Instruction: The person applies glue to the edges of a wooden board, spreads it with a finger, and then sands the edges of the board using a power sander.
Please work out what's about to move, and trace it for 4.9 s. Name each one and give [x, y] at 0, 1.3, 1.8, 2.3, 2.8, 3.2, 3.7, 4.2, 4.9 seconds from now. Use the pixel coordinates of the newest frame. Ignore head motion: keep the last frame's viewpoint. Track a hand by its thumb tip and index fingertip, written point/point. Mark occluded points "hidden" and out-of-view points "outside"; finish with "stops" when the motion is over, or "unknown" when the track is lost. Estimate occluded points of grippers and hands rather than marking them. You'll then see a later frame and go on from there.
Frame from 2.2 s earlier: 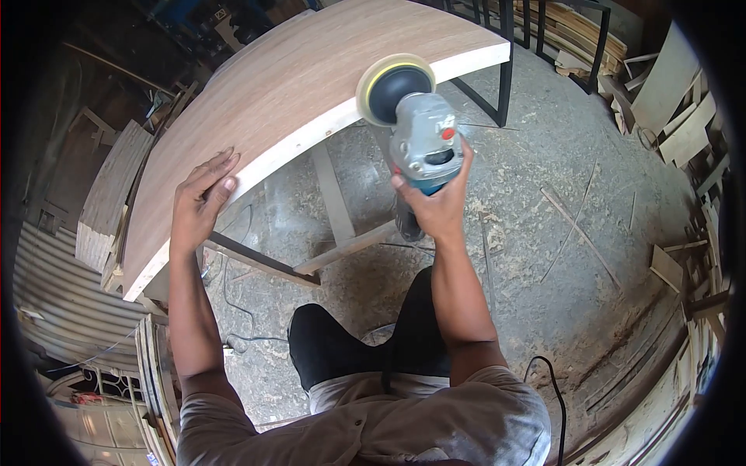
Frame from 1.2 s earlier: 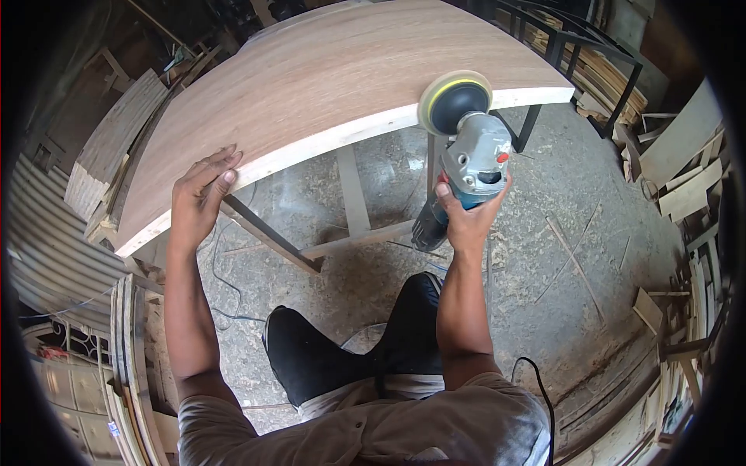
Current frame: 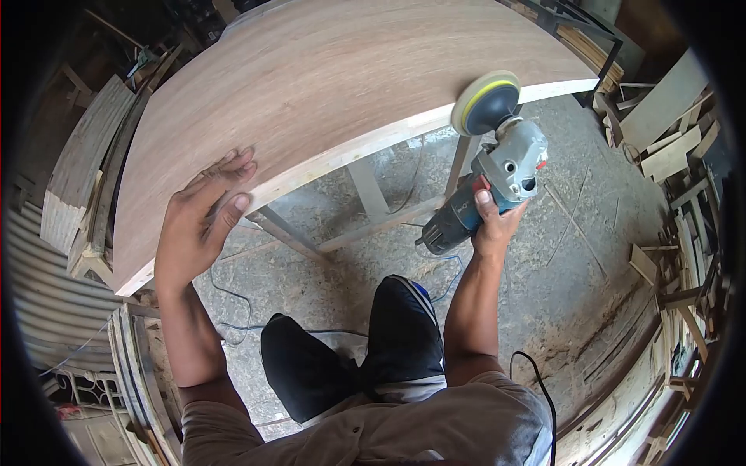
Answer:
left hand: [246, 198]/[248, 169] [181, 241]/[184, 220] [181, 239]/[184, 219] [176, 237]/[182, 219] [116, 258]/[119, 243] [114, 251]/[122, 242] [115, 262]/[121, 249] stops
right hand: [474, 193]/[508, 168] [293, 278]/[352, 220] [347, 246]/[416, 199] [289, 282]/[346, 230] [402, 233]/[454, 202] [337, 270]/[409, 220] [245, 316]/[275, 269] [291, 285]/[363, 238] [220, 328]/[239, 289]

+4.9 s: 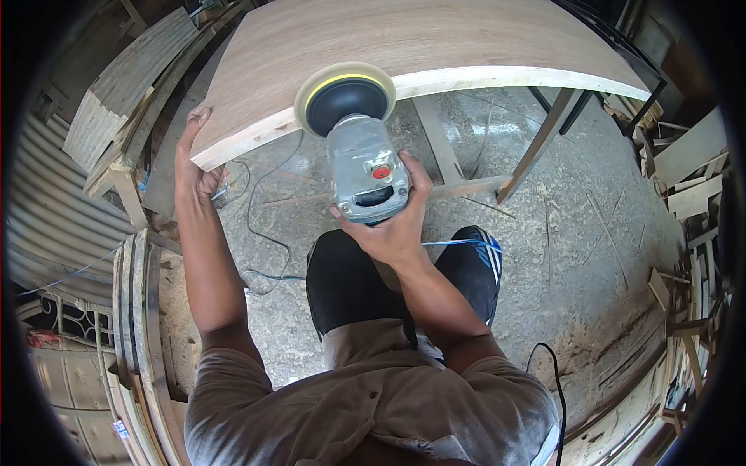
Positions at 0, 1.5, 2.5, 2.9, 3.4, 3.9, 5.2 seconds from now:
right hand: [340, 213]/[410, 154] [310, 217]/[387, 163] [251, 244]/[285, 191] [301, 218]/[384, 172] [249, 243]/[297, 185] [243, 251]/[285, 196] [239, 249]/[266, 191]

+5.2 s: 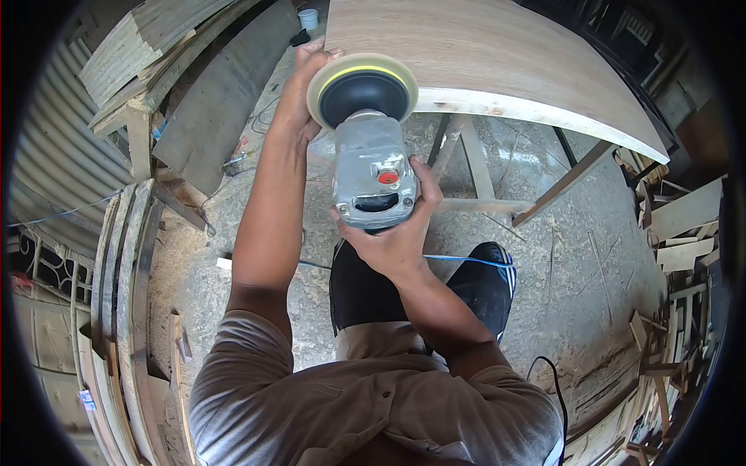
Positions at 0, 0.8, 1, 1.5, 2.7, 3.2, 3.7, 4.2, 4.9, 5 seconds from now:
left hand: [338, 50]/[332, 40] [326, 54]/[329, 45] [311, 54]/[317, 45] [293, 61]/[295, 67] [474, 82]/[469, 46] [607, 125]/[611, 111] [658, 152]/[660, 138] [666, 162]/[664, 149] [662, 143]/[657, 129] [665, 146]/[661, 132]
right hand: [338, 218]/[415, 161] [539, 191]/[586, 177] [587, 186]/[612, 177] [644, 209]/[637, 201] unknown

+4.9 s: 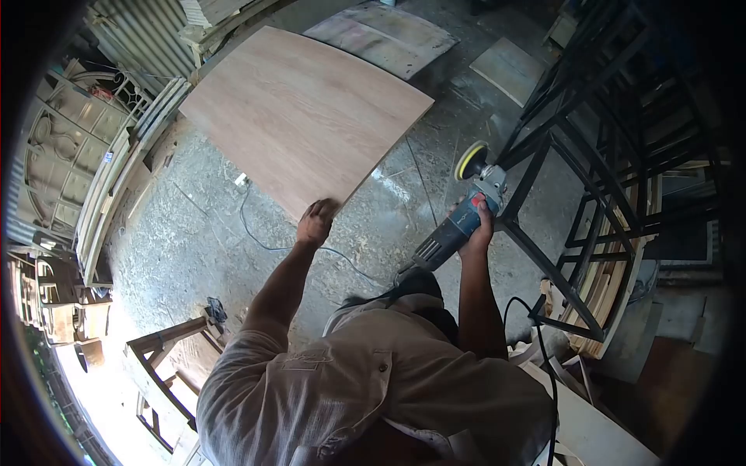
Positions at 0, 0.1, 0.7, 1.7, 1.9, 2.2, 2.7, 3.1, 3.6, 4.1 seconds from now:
left hand: [330, 219]/[337, 205] [329, 224]/[335, 210] [327, 192]/[318, 178] stops
right hand: [484, 203]/[474, 193] [479, 192]/[471, 183] [453, 151]/[447, 143] [449, 139]/[441, 130] [448, 138]/[441, 130] [448, 140]/[443, 131] [447, 139]/[442, 130] [447, 142]/[442, 133] [444, 143]/[442, 133] [441, 144]/[441, 134]

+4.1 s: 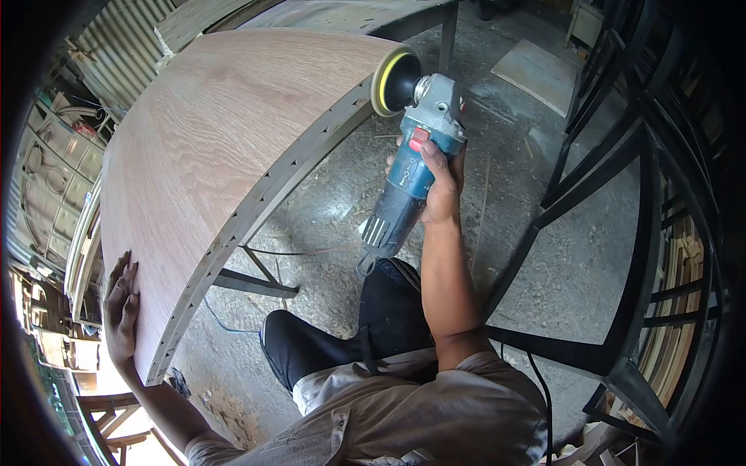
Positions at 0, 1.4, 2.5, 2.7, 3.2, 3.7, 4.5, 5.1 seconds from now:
right hand: [428, 143]/[430, 121] [431, 140]/[445, 105] [425, 146]/[440, 110] [378, 205]/[409, 140] [378, 206]/[412, 140] [345, 241]/[388, 167] [339, 244]/[379, 169] [260, 370]/[264, 315]

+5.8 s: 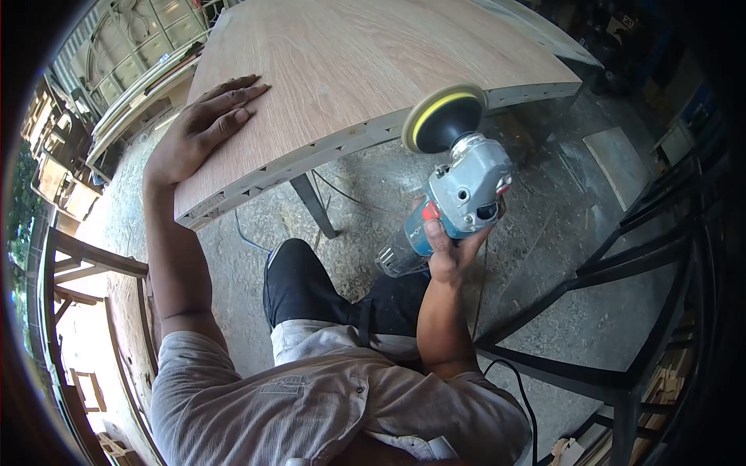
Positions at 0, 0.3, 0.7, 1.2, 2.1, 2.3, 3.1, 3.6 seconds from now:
left hand: [246, 113]/[260, 88] [245, 114]/[260, 91] [239, 107]/[254, 82] [244, 102]/[256, 75] [246, 101]/[257, 74] [244, 103]/[258, 75] [245, 98]/[256, 76] [235, 124]/[250, 95]
right hand: [427, 224]/[492, 181] [316, 287]/[377, 222] [399, 240]/[461, 186] [297, 289]/[365, 224] [287, 290]/[363, 225] [266, 301]/[326, 238] [262, 312]/[308, 251] [387, 247]/[444, 189]

